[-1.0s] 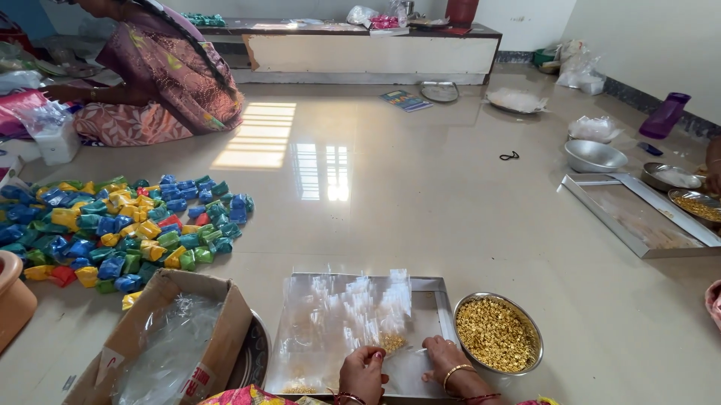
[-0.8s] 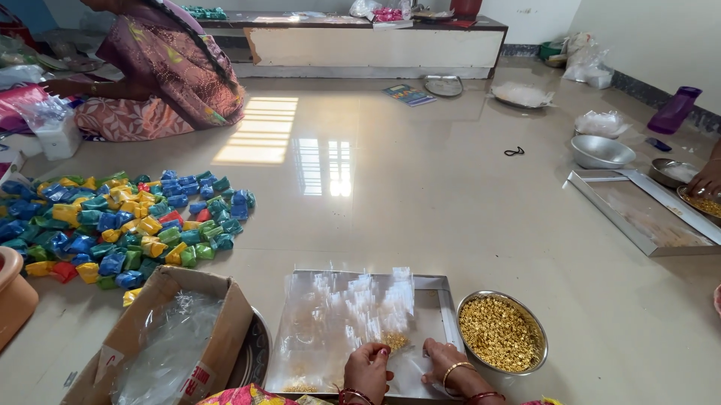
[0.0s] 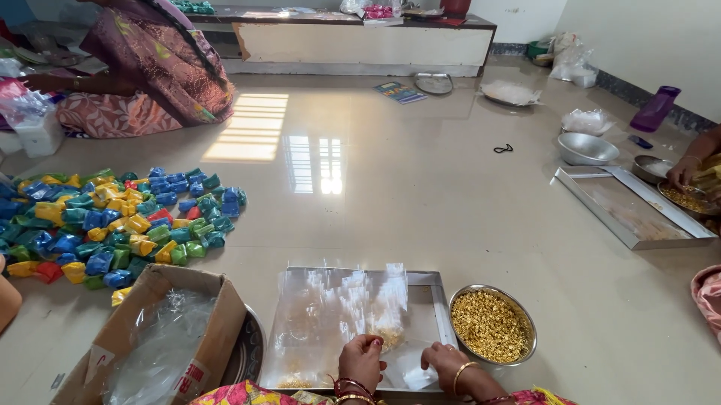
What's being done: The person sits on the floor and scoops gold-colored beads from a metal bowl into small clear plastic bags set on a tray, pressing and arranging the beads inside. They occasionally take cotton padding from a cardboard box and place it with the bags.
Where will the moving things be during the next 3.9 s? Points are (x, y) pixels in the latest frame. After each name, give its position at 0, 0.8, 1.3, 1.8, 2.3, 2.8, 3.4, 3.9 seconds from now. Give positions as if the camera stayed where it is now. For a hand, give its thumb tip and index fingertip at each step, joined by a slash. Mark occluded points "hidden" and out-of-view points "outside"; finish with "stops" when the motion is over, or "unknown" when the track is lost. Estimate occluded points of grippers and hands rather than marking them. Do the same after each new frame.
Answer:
small clear plastic bag: (415, 366) (415, 363) (428, 342) (413, 316) (393, 328) (396, 334) (408, 342) (417, 361)
left hand: (377, 341)/(382, 342) (380, 345)/(385, 345) (381, 344)/(385, 344) (394, 334)/(394, 345) (400, 336)/(402, 340) (408, 348)/(405, 351) (413, 358)/(405, 360) (411, 376)/(397, 376)
right hand: (442, 378)/(425, 367) (424, 365)/(426, 338) (444, 343)/(446, 340) (426, 324)/(421, 325) (456, 308)/(453, 307) (468, 342)/(483, 329) (487, 310)/(487, 315) (434, 347)/(435, 346)

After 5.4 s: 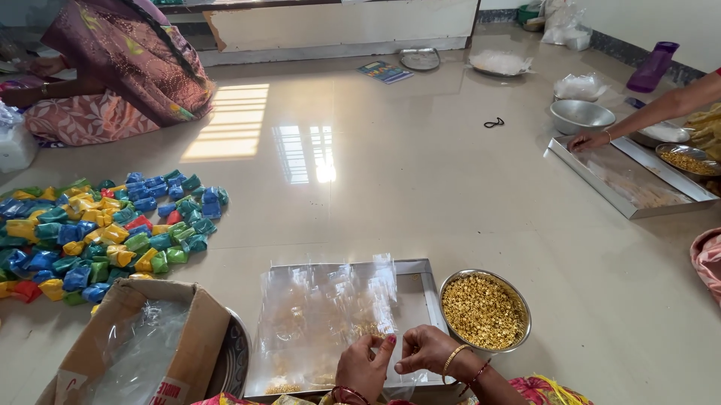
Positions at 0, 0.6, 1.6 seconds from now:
small clear plastic bag: (398, 367) (400, 363) (387, 349)
left hand: (392, 337)/(382, 343) (384, 355)/(386, 354) (376, 349)/(381, 351)
right hand: (396, 369)/(409, 362) (400, 354)/(413, 354) (393, 381)/(386, 360)

